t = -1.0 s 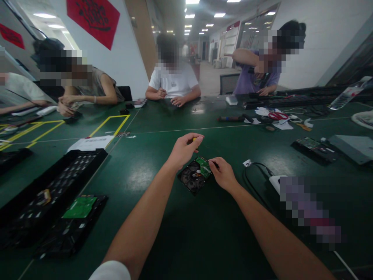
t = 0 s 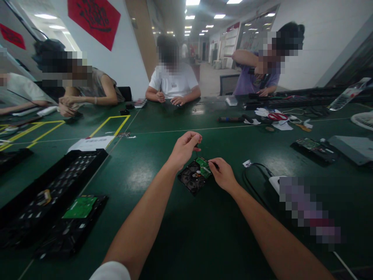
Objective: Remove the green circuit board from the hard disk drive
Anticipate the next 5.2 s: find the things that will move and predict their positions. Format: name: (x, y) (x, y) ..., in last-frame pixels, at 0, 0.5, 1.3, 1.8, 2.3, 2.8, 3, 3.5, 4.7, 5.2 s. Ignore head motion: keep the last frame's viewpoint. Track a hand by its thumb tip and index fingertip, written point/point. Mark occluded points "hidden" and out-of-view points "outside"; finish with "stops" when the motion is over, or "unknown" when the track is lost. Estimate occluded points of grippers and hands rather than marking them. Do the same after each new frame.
yellow and black screwdriver: (196, 145) (194, 143) (194, 139) (197, 139) (196, 138) (195, 138) (195, 138) (193, 137) (194, 134) (198, 138)

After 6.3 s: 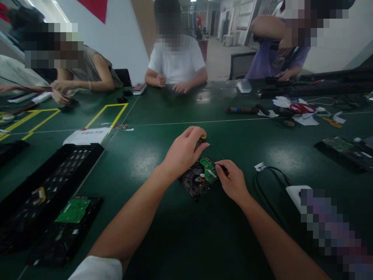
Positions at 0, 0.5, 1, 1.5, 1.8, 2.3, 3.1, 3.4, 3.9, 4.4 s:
left hand: (206, 142)/(207, 136) (206, 143)/(201, 134) (205, 140)/(207, 135) (208, 142)/(200, 136) (201, 138)/(207, 133) (206, 141)/(204, 136) (204, 140)/(206, 132) (206, 142)/(206, 134) (205, 139)/(210, 136) (207, 140)/(199, 135)

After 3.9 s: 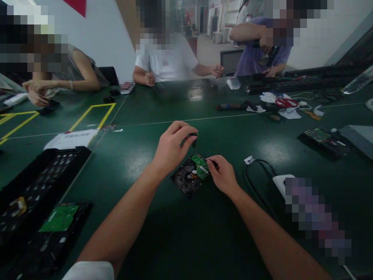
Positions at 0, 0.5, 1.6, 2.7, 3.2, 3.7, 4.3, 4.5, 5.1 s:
yellow and black screwdriver: (192, 138) (187, 133) (189, 133) (187, 136) (190, 134) (190, 139) (186, 145) (186, 140) (186, 137)
left hand: (193, 136)/(198, 133) (196, 137)/(188, 132) (192, 135)/(193, 132) (197, 137)/(188, 134) (194, 134)/(196, 132) (197, 139)/(197, 132) (193, 141)/(195, 137) (193, 142)/(195, 135) (194, 136)/(193, 132)

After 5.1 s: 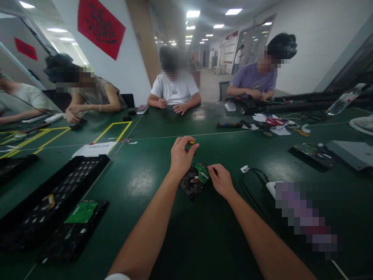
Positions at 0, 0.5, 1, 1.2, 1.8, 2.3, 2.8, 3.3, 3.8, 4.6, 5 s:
yellow and black screwdriver: (190, 145) (193, 149) (194, 149) (194, 148) (194, 153) (193, 151) (192, 151) (192, 150) (194, 151) (191, 149) (190, 149)

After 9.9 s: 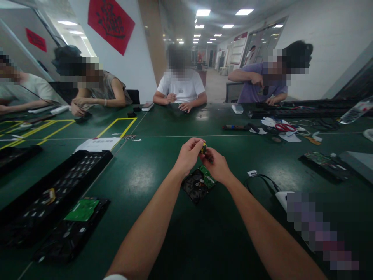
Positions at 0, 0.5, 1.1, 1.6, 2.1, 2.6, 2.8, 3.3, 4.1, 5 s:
right hand: (201, 157)/(200, 151) (201, 159)/(198, 156) (201, 160)/(200, 155) (201, 159)/(199, 156) (210, 160)/(209, 156) (218, 167)/(216, 167) (219, 168)/(216, 168) (218, 168)/(216, 169) (224, 169)/(219, 165) (225, 173)/(219, 166)

